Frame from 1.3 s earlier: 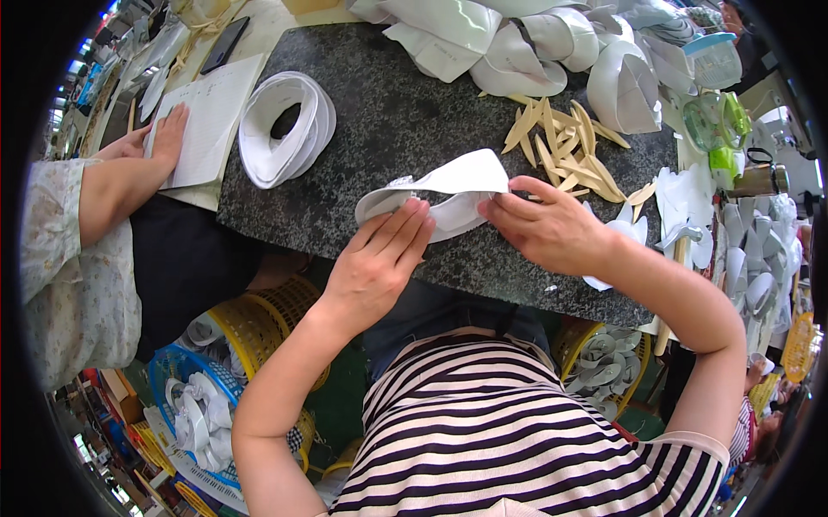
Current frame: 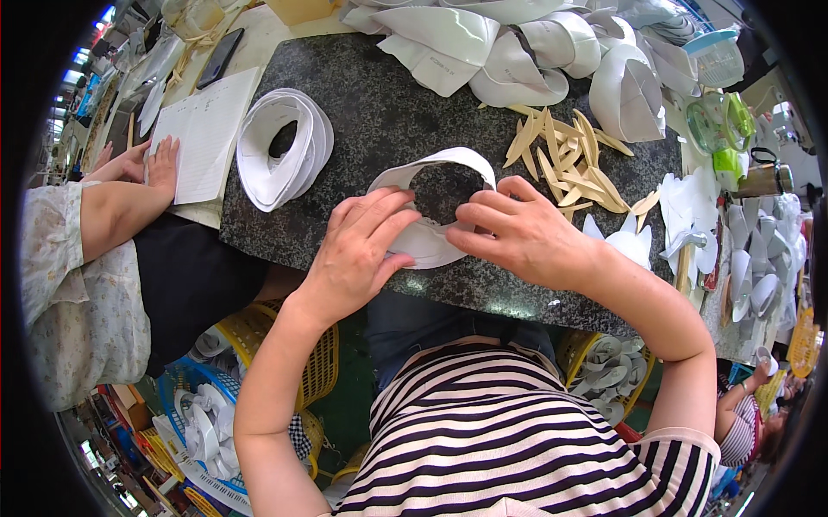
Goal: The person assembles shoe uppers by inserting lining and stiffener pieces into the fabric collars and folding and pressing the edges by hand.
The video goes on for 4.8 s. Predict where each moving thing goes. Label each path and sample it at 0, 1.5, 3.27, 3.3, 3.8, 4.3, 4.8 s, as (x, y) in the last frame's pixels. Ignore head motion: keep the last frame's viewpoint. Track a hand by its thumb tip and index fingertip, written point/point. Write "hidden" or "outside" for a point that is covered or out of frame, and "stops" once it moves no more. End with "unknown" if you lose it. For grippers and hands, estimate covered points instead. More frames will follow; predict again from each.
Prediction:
white shoe upper with sparkly ornament: (430, 209) (446, 221) (443, 218) (443, 219) (439, 218) (442, 216) (450, 219)
left hand: (408, 259)/(414, 217) (415, 222)/(416, 215) (435, 285)/(447, 258) (433, 284)/(445, 256) (434, 253)/(442, 236) (446, 261)/(456, 242) (472, 273)/(478, 238)
right hand: (485, 246)/(471, 233) (474, 305)/(449, 269) (509, 268)/(485, 237) (513, 272)/(488, 239) (504, 280)/(472, 249) (501, 281)/(468, 252) (510, 272)/(490, 245)

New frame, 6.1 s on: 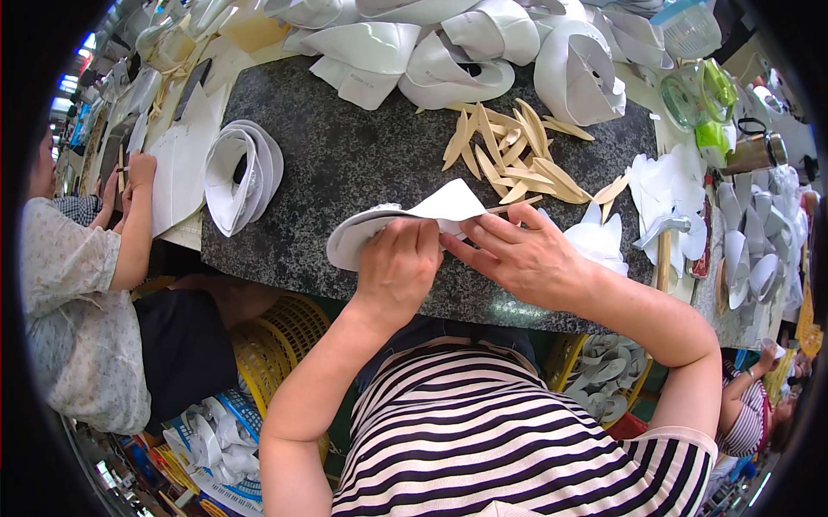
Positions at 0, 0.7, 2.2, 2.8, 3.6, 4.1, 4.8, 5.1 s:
white shoe upper with sparkly ornament: (408, 217) (389, 205) (421, 222) (439, 221) (420, 221) (406, 224) (384, 224) (383, 222)
left hand: (428, 241)/(431, 232) (414, 218)/(416, 208) (441, 265)/(440, 241) (439, 262)/(442, 235) (434, 272)/(443, 243) (405, 285)/(411, 253) (371, 277)/(369, 240) (371, 278)/(378, 245)
right hand: (495, 265)/(451, 236) (474, 256)/(455, 230) (484, 263)/(449, 225) (498, 260)/(475, 228) (478, 263)/(456, 239) (461, 267)/(438, 242) (452, 275)/(425, 246) (420, 281)/(398, 258)

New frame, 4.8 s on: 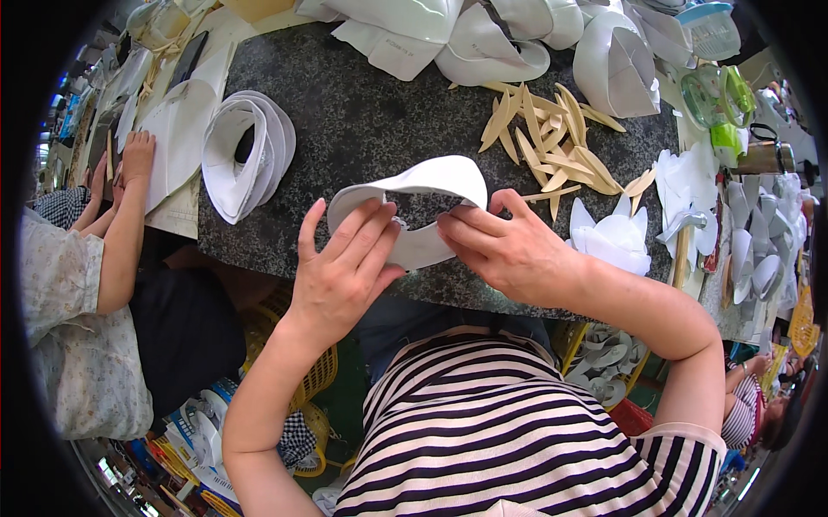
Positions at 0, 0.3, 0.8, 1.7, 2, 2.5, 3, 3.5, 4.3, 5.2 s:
white shoe upper with sparkly ornament: (409, 209) (409, 207) (411, 208) (417, 232) (415, 224) (417, 210) (425, 214) (423, 226) (416, 221) (422, 211)
left hand: (393, 267)/(393, 226) (394, 269)/(404, 233) (405, 265)/(406, 228) (392, 308)/(407, 274) (374, 274)/(383, 247) (426, 245)/(431, 238) (420, 275)/(442, 253) (397, 314)/(410, 291) (388, 281)/(399, 247) (399, 256)/(406, 234)
right hand: (481, 265)/(453, 234) (448, 272)/(427, 247) (440, 247)/(430, 235) (489, 287)/(456, 263) (480, 280)/(455, 265) (459, 258)/(443, 238) (477, 262)/(456, 248) (472, 314)/(446, 277) (475, 285)/(446, 256) (450, 285)/(417, 256)

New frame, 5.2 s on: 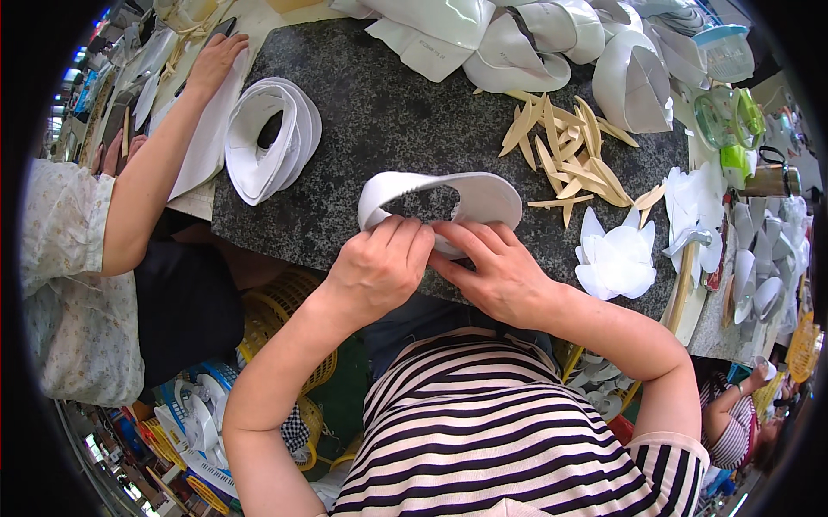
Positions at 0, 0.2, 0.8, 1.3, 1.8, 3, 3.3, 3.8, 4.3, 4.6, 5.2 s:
white shoe upper with sparkly ornament: (440, 208) (437, 210) (435, 216) (437, 213) (434, 203) (434, 217) (429, 230) (428, 211) (433, 212) (435, 200) (429, 196)
left hand: (414, 251)/(423, 229) (408, 238)/(415, 222) (401, 285)/(412, 255) (394, 264)/(401, 232) (394, 255)/(401, 230) (396, 283)/(407, 247) (393, 297)/(408, 265) (371, 272)/(370, 253) (372, 264)/(390, 238) (422, 263)/(433, 246) (401, 265)/(440, 228)
right hand: (462, 283)/(432, 252) (464, 285)/(429, 253) (465, 293)/(438, 264) (458, 289)/(432, 263) (445, 286)/(424, 246) (441, 291)/(419, 243) (463, 302)/(435, 260) (399, 283)/(390, 233) (468, 291)/(447, 255) (481, 277)/(467, 228) (457, 288)/(446, 248)

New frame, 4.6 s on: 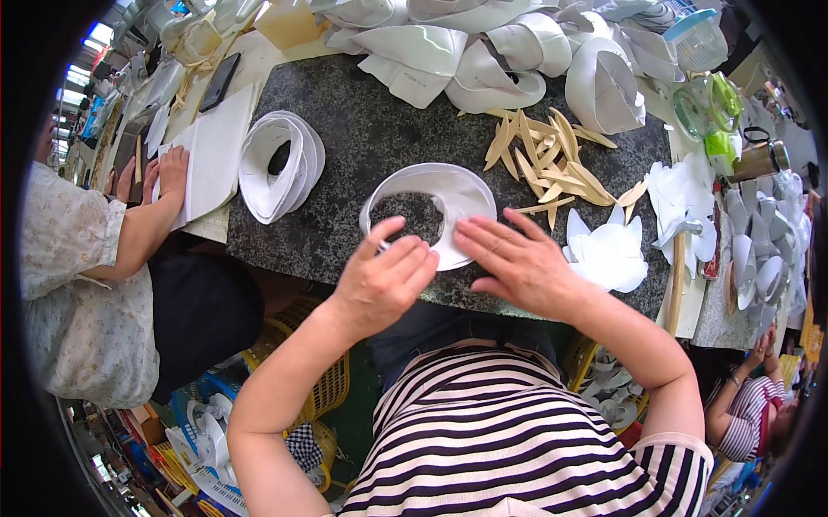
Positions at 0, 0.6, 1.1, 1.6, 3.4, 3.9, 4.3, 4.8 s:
white shoe upper with sparkly ornament: (430, 215) (424, 211) (438, 226) (431, 247) (453, 236) (439, 215) (435, 203) (437, 198)
left hand: (421, 272)/(430, 256) (402, 276)/(436, 239) (415, 293)/(442, 260) (471, 321)/(475, 270) (464, 264)/(476, 246) (459, 244)/(473, 225) (456, 221)/(465, 210) (455, 225)/(467, 211)
right hand: (477, 284)/(461, 238) (454, 294)/(442, 257) (486, 259)/(490, 236) (481, 244)/(477, 198) (515, 296)/(492, 259) (505, 276)/(488, 241) (500, 271)/(489, 241) (502, 264)/(475, 236)

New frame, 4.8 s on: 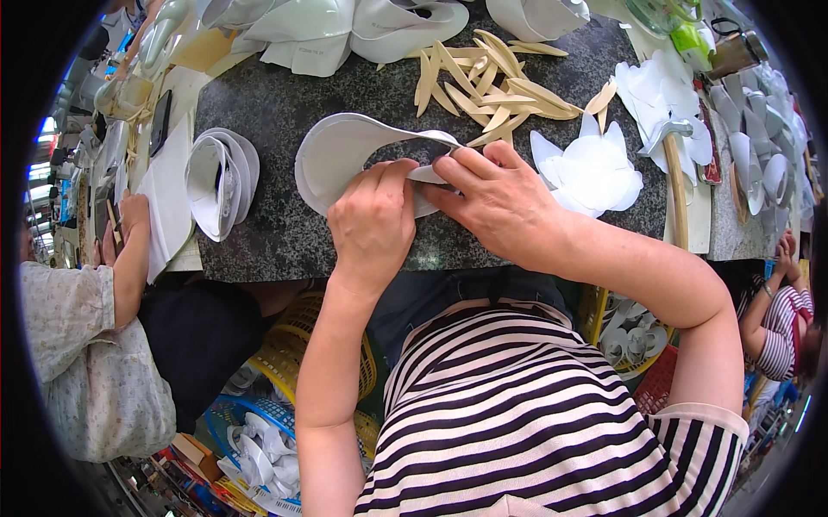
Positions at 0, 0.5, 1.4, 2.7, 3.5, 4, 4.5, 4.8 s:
white shoe upper with sparkly ornament: (375, 160) (379, 157) (416, 173) (431, 178) (444, 194) (430, 181) (437, 171) (440, 167)
left hand: (403, 182)/(410, 164) (410, 189)/(420, 171) (432, 226)/(432, 188) (446, 224)/(450, 195) (444, 239)/(449, 217) (438, 229)/(437, 209) (452, 222)/(444, 189) (455, 224)/(446, 196)
right hand: (467, 211)/(428, 188) (472, 212)/(437, 192) (481, 214)/(460, 174) (493, 218)/(470, 196) (507, 240)/(492, 228) (514, 223)/(475, 201) (505, 213)/(462, 185) (499, 208)/(455, 178)

